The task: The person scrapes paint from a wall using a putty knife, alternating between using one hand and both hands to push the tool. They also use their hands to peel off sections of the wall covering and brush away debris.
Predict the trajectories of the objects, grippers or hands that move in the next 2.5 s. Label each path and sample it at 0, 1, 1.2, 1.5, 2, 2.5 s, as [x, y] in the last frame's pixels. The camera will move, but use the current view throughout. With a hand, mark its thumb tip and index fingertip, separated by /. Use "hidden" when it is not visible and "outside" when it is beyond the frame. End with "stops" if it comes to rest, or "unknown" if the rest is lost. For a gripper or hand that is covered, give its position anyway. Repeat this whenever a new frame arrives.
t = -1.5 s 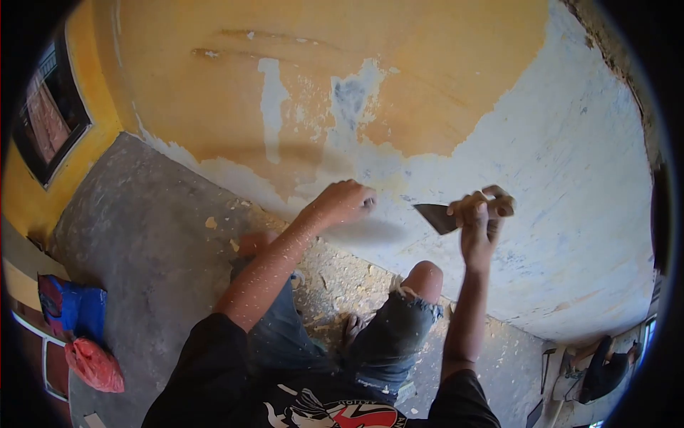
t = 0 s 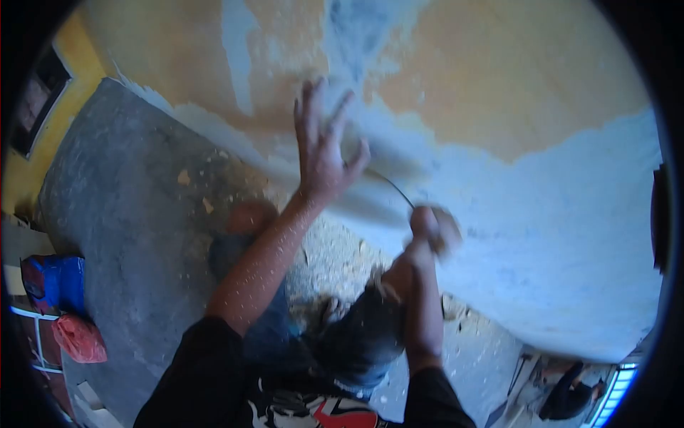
metal putty knife: [406, 200] [362, 213] [364, 208] [364, 205] [373, 187] [381, 215]
left hand: [364, 138]/[349, 94] [368, 199]/[363, 194] [370, 196]/[373, 198] [370, 191]/[371, 194] [375, 175]/[377, 181] [392, 197]/[392, 205]
right hand: [416, 204]/[414, 224] [361, 230]/[355, 234] [362, 222]/[357, 226] [361, 217]/[359, 216] [372, 204]/[378, 199] [377, 222]/[364, 225]

